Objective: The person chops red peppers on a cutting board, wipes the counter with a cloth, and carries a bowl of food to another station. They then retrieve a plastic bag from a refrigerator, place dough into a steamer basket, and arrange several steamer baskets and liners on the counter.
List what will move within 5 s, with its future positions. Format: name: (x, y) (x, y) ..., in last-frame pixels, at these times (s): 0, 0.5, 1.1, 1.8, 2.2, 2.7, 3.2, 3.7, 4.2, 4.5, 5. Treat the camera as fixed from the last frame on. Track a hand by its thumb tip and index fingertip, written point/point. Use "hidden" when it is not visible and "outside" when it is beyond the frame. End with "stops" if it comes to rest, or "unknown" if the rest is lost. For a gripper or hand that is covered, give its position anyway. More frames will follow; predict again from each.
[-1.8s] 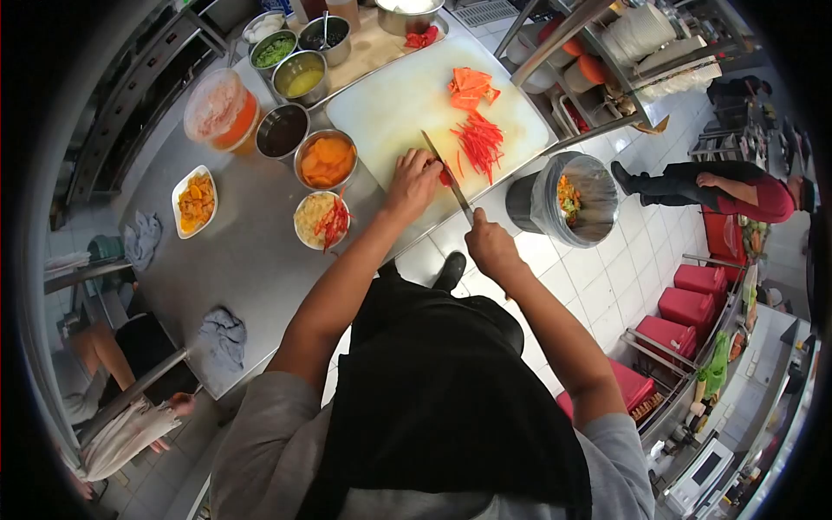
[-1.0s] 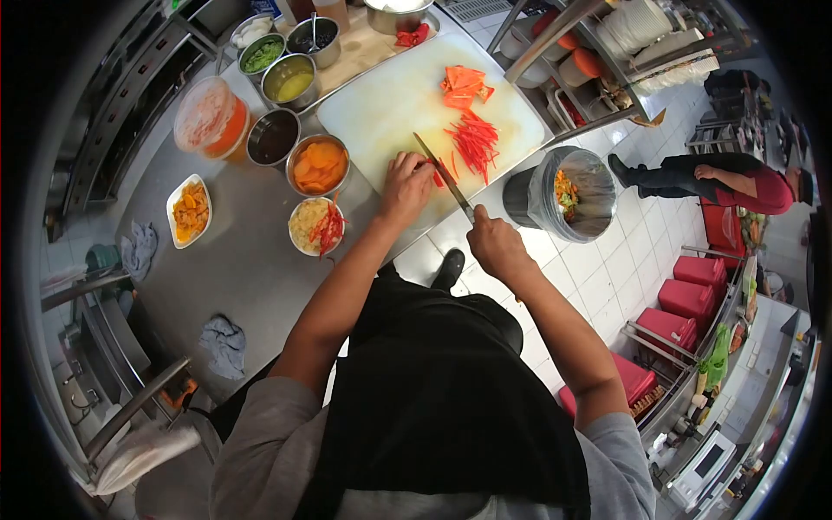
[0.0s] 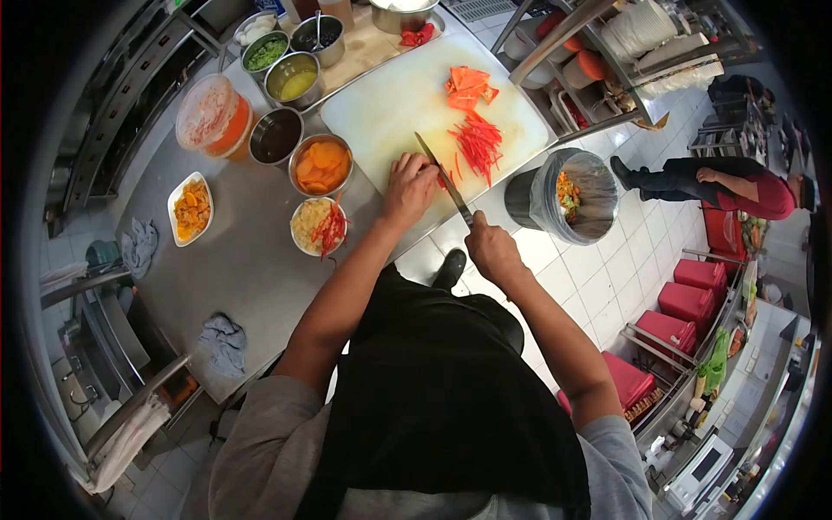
chef's knife with yellow handle: (458, 199) (456, 192) (453, 193) (476, 199) (484, 215) (487, 234) (515, 184) (544, 197) (546, 218) (540, 224) (544, 219)
bunch of red pepper strips: (477, 140) (477, 140) (477, 140) (477, 140) (477, 140) (477, 140) (477, 140) (476, 135) (487, 151) (466, 133) (482, 162)
small piece of red pepper: (441, 179) (439, 181) (440, 175) (454, 160) (456, 166) hidden hidden hidden hidden hidden hidden
left hand: (432, 176)/(434, 171) (432, 176)/(433, 173) (433, 178)/(434, 175) (463, 201)/(466, 176) (453, 201)/(458, 177) (463, 168)/(466, 158) (430, 176)/(439, 166) (491, 175)/(499, 175) (490, 143)/(493, 140) (504, 162)/(504, 159) (497, 145)/(497, 143)
right hand: (473, 234)/(480, 223) (472, 225)/(480, 216) (469, 224)/(476, 214) (486, 228)/(499, 214) (489, 251)/(507, 236) (497, 267)/(513, 254) (531, 216)/(536, 210) (551, 236)/(557, 235) (545, 253)/(551, 254) (537, 255)/(542, 258) (538, 251)/(542, 255)

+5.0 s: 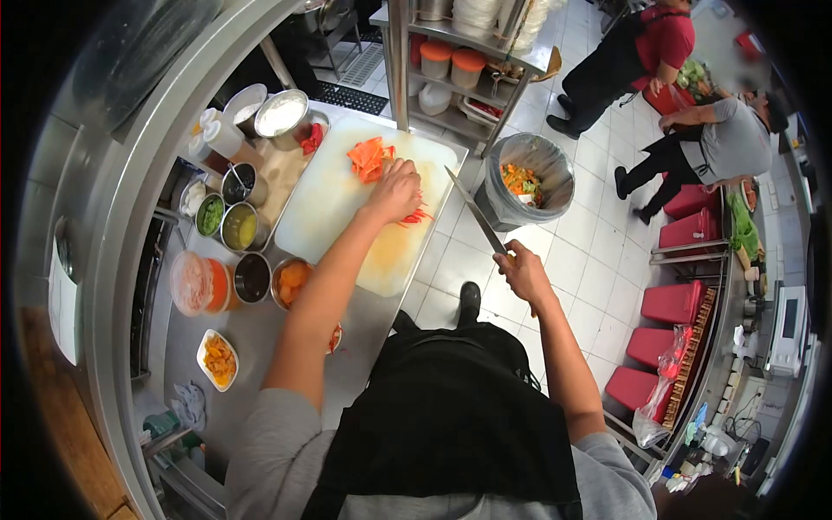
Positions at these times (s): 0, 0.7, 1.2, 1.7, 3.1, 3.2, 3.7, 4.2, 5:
chef's knife with yellow handle: (485, 225) (440, 174) (413, 152) stops
bunch of red pepper strips: (412, 212) (408, 212) (400, 213) (390, 213) (317, 335) (320, 347) (314, 341) (314, 331) (320, 330)
left hand: (413, 192)/(412, 191) (393, 223)/(406, 184) (380, 221)/(381, 189) (359, 215)/(357, 188) (304, 369)/(291, 360) (307, 371)/(290, 362) (309, 351)/(289, 350) (321, 335)/(304, 333) (351, 371)/(336, 368)
right hand: (496, 254)/(504, 254) (456, 202)/(468, 194) (425, 177)/(435, 159) (395, 229)/(393, 187) (318, 328)/(302, 323) (324, 341)/(305, 338) (322, 334)/(300, 338) (333, 326)/(314, 332) (399, 225)/(396, 201)

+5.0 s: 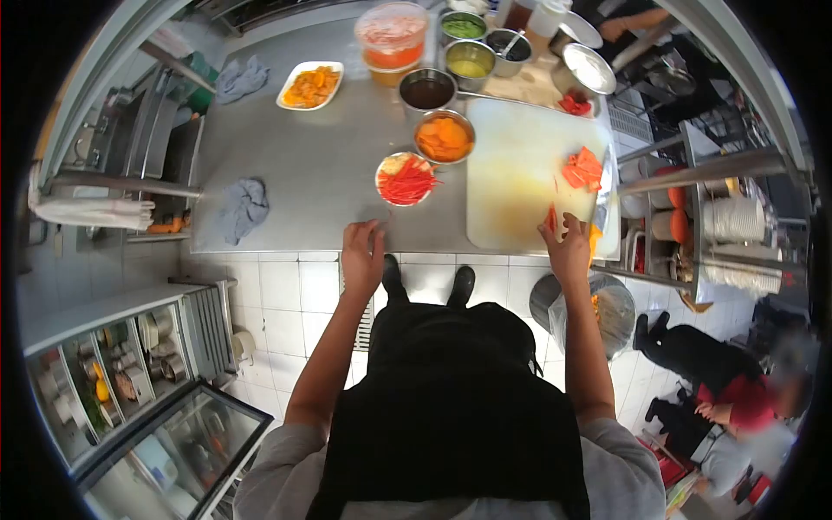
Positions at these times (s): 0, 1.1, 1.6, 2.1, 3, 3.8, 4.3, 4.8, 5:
pile of orange-red pepper trimmings: (582, 169) (582, 169) (582, 169) (582, 169) (582, 169) (582, 169) (582, 169) (591, 179) (588, 187)
left hand: (379, 232)/(374, 215) (393, 187)/(392, 179) (369, 174)/(370, 167) (391, 181)/(392, 175) (548, 217)/(551, 211) (389, 171)/(394, 163) (490, 199)/(500, 163) (605, 172)/(604, 159) (588, 184)/(595, 175)
right hand: (545, 224)/(564, 213) (550, 203)/(561, 210) (445, 199)/(449, 186) (464, 189)/(464, 180) (574, 225)/(579, 220) (507, 182)/(516, 179) (567, 216)/(592, 203) (603, 249)/(616, 229) (608, 244)/(619, 222)

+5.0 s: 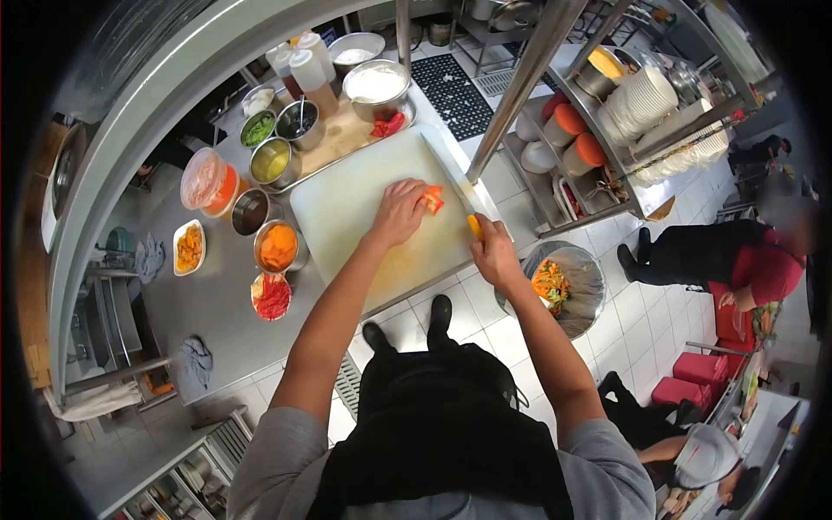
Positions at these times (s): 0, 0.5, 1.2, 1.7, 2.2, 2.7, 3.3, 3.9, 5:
chef's knife with yellow handle: (464, 201) (471, 232) (471, 291) (594, 326) (519, 306) (482, 236) (446, 231) (445, 229) (417, 289)
pile of orange-red pepper trimmings: (428, 199) (414, 221) (470, 230) (562, 298) hidden hidden hidden hidden hidden
blue-grey cloth: (196, 360) (196, 360) (196, 360) (196, 360) (196, 360) (196, 360) (196, 360) (198, 354) (341, 256)
left hand: (422, 198)/(428, 183) (395, 209)/(386, 187) (478, 230)/(478, 213) (568, 265)/(564, 262) (389, 287)/(384, 264) (325, 272)/(318, 251) (295, 319)/(274, 295) (200, 355)/(182, 354) (348, 266)/(335, 259)
right hand: (477, 241)/(480, 211) (487, 259)/(484, 252) (483, 321)/(472, 309) (589, 350)/(592, 346) (546, 331)/(538, 313) (493, 274)/(494, 248) (462, 259)/(458, 234) (464, 259)/(460, 234) (430, 326)/(434, 296)

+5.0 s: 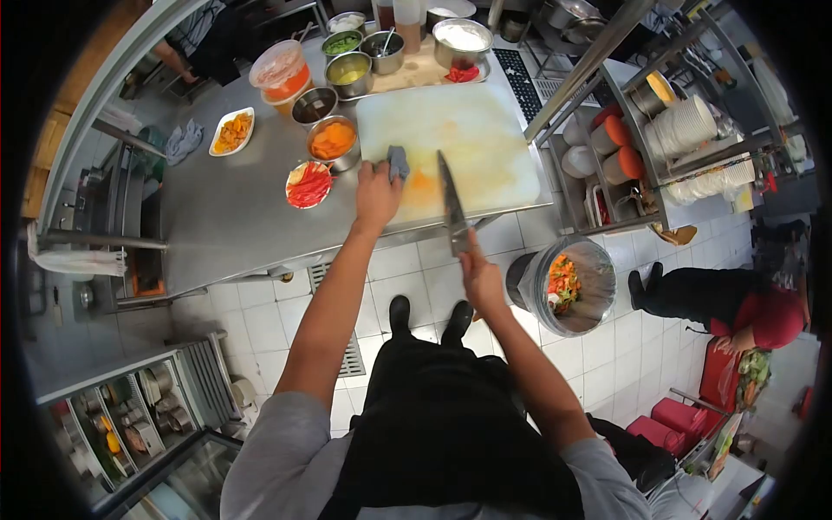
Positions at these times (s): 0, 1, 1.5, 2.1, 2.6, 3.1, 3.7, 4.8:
chef's knife with yellow handle: (455, 218) (550, 315) (587, 324) (593, 357) (640, 415) (588, 335) (443, 213) (523, 222)
blue-grey cloth: (394, 164) (465, 232) (512, 315) (583, 321) (650, 283) (504, 318) (293, 249) (414, 201)
left hand: (397, 174)/(387, 165) (465, 226)/(466, 212) (511, 294)/(516, 288) (594, 318)/(592, 312) (642, 292)/(653, 273) (509, 312)/(515, 296) (295, 255)/(280, 235) (443, 199)/(442, 186)
right hand: (460, 255)/(473, 225) (553, 348)/(555, 326) (575, 340)/(591, 325) (579, 380)/(591, 364) (617, 446)/(632, 432) (597, 368)/(588, 360) (475, 226)/(472, 201) (530, 254)/(534, 232)

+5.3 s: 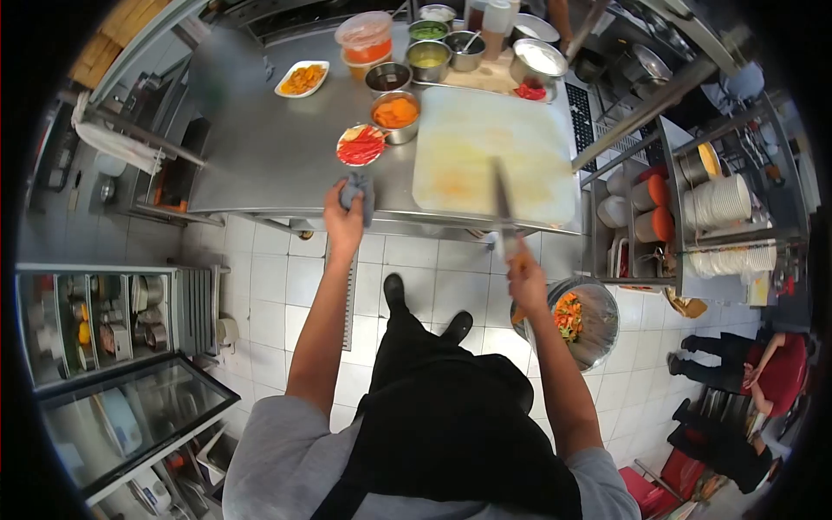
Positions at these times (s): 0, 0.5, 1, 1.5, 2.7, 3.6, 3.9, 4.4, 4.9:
chef's knife with yellow handle: (506, 224) (512, 223) (496, 197) (493, 192) (484, 254) (521, 205) (508, 160) (506, 155) (529, 167)
bunch of red pepper strips: (361, 147) (361, 147) (361, 147) (361, 147) (361, 147) (361, 147) (361, 147) (373, 146) (353, 120)
small round bowl of sliced vegetables: (360, 144) (360, 144) (360, 144) (360, 144) (360, 144) (360, 144) (360, 144) (367, 146) (348, 121)
blue-grey cloth: (358, 196) (362, 250) (262, 195) (300, 169) (435, 215) (299, 204) (291, 158) (276, 170) (276, 170)
left hand: (358, 189)/(345, 176) (356, 247)/(365, 236) (308, 171)/(314, 155) (307, 164)/(307, 150) (425, 205)/(437, 197) (255, 192)/(264, 181) (296, 152)/(277, 131) (379, 167)/(360, 117) (357, 144)/(351, 94)
right hand: (501, 261)/(506, 240) (513, 254)/(521, 236) (495, 221)/(509, 207) (494, 224)/(507, 208) (514, 296)/(500, 276) (535, 266)/(537, 232) (511, 196)/(514, 173) (512, 189)/(513, 165) (531, 206)/(537, 183)

